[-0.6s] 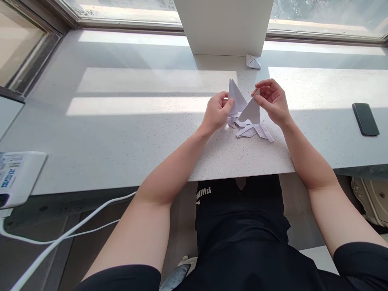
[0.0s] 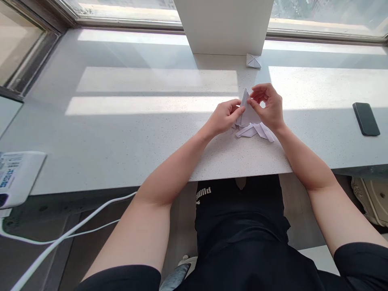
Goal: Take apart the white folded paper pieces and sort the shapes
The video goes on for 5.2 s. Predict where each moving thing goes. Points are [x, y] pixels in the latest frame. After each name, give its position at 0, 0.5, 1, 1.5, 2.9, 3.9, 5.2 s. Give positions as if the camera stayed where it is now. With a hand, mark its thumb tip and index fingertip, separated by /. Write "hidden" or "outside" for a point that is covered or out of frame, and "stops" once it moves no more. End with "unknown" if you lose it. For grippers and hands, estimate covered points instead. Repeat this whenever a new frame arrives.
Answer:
white folded paper hearts: [247, 110] [248, 111] [247, 110] [239, 98] [254, 84] [245, 92] [277, 59]
left hand: [252, 103]/[246, 112] [250, 102]/[243, 116] [249, 103]/[238, 115] [236, 90]/[236, 102] [242, 96]/[238, 95] [243, 91]/[234, 97] [213, 72]/[207, 85]
right hand: [240, 100]/[243, 86] [243, 96]/[247, 89] [243, 96]/[247, 91] [241, 100]/[242, 102] [247, 88]/[254, 93] [241, 97]/[246, 97] [283, 65]/[284, 66]

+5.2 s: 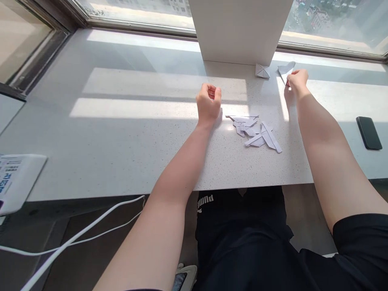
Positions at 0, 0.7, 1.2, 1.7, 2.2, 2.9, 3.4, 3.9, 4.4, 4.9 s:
white folded paper boats: [242, 119] [242, 119] [243, 119] [239, 107] [232, 96] [243, 107] [246, 109] [240, 102] [242, 104] [245, 107]
white folded paper boat: [270, 137] [270, 137] [270, 137] [270, 137] [267, 133] [254, 108] hidden hidden hidden hidden
white folded paper boat: [256, 140] [256, 140] [256, 140] [256, 140] [256, 140] [256, 140] [256, 140] [260, 137] [262, 136] [257, 126]
left hand: [225, 81]/[216, 92] [225, 83]/[219, 94] [231, 106]/[230, 110] [231, 110]/[227, 108] [223, 94]/[222, 93] [236, 100]/[235, 99] [240, 106]/[237, 102] [233, 93]/[230, 95] [233, 95]/[230, 98] [236, 99]/[232, 101]

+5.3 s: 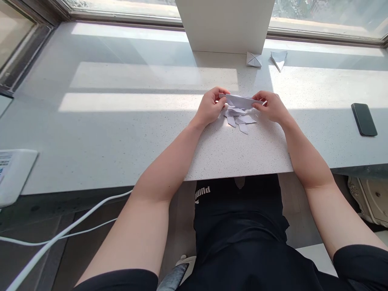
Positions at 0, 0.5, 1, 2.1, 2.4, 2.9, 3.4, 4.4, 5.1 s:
white folded paper boats: [238, 100] [235, 100] [241, 100] [241, 97] [242, 97] [241, 98] [248, 89] [255, 77] [253, 77]
white folded paper boat: [244, 103] [245, 93] hidden hidden hidden hidden hidden hidden hidden
left hand: [230, 97]/[229, 97] [228, 96]/[228, 96] [228, 101]/[229, 96] [230, 95]/[229, 94] [229, 96]/[230, 96] [228, 95]/[229, 95] [226, 95]/[226, 87] [226, 94]/[227, 91] [232, 96]/[229, 102]
right hand: [247, 105]/[250, 103] [252, 92]/[253, 88] [251, 99]/[251, 96] [249, 95]/[248, 90] [251, 95]/[250, 87] [249, 97]/[249, 87] [254, 88]/[259, 81] [266, 72]/[273, 73] [233, 116]/[240, 112]

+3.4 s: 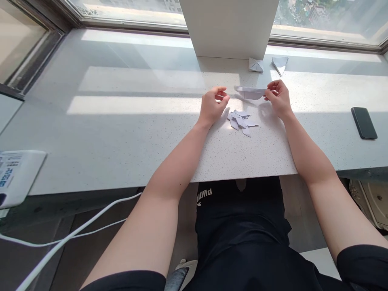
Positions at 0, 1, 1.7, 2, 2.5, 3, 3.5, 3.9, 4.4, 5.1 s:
white folded paper boats: [250, 93] [256, 81] stops
white folded paper stars: [238, 118] [238, 118] [238, 118] [238, 107] [230, 94] [230, 94] [233, 96] [245, 105] [244, 104] [249, 100]
white folded paper star: [247, 125] [247, 125] [247, 125] [247, 125] [244, 125] [246, 126] [247, 120] [247, 106] hidden hidden
left hand: [229, 98]/[228, 91] [229, 97]/[229, 94] [235, 99]/[232, 105] [242, 104]/[234, 104] [229, 89]/[224, 98] [230, 91]/[225, 97] [234, 93]/[227, 99] [245, 104]/[239, 108] [243, 99]/[239, 108] [239, 112]/[237, 109]
right hand: [256, 91]/[260, 85] [267, 77]/[274, 77] [235, 119]/[242, 114] [234, 107]/[244, 106] [243, 128]/[248, 119] [244, 132]/[246, 122] [239, 125]/[247, 118] [237, 107]/[247, 110] [240, 103]/[249, 102] [244, 98]/[252, 99]

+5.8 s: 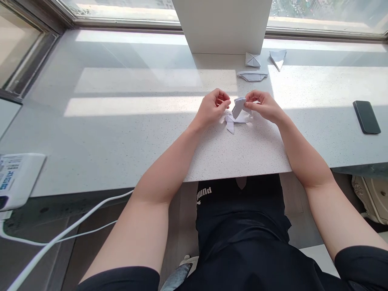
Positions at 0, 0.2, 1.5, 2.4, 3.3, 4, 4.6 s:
white folded paper stars: [240, 106] [241, 103] [246, 92] [235, 102] [238, 99] [237, 97] [281, 78]
white folded paper star: [232, 120] [232, 120] [226, 102] [231, 105] hidden hidden hidden
left hand: [232, 102]/[227, 101] [231, 113]/[225, 110] [230, 101]/[220, 98] [235, 100]/[231, 98] [240, 100]/[232, 102] [239, 95]/[230, 100] [236, 98]/[232, 99]
right hand: [238, 104]/[246, 102] [237, 103]/[247, 102] [243, 87]/[250, 94] [231, 102]/[241, 104] [238, 98]/[242, 97] [233, 96]/[240, 97] [284, 78]/[287, 78]

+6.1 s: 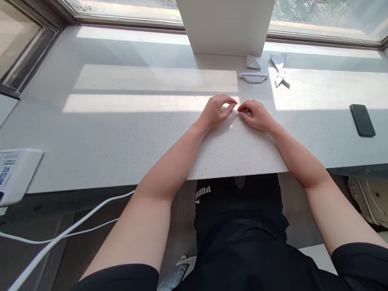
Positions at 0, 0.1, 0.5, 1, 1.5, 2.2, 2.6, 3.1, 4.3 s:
white folded paper hearts: [278, 61] [278, 61] [278, 61] [278, 61] [278, 61] [263, 72] [256, 76] [241, 98] [237, 107]
white folded paper boats: [253, 78] [253, 78] [253, 78] [253, 78] [253, 78] [253, 78] [255, 93] [247, 117] [240, 123]
white folded paper stars: [281, 77] [281, 77] [281, 77] [281, 77] [281, 77] [281, 77] [281, 77] [281, 77] [247, 101]
white folded paper squares: [254, 62] [254, 62] [254, 62] [254, 62] [254, 62] [247, 71] [244, 75] [225, 91] [225, 94]
left hand: [234, 105]/[234, 106] [231, 105]/[233, 104] [230, 110]/[233, 110] [230, 110]/[233, 110] [229, 108]/[232, 109] [232, 99]/[231, 107] [232, 99]/[230, 106] [232, 95]/[227, 82] [235, 102]/[229, 79]
right hand: [236, 116]/[238, 115] [239, 115]/[239, 115] [238, 116]/[237, 115] [237, 115]/[237, 115] [243, 107]/[242, 105] unknown

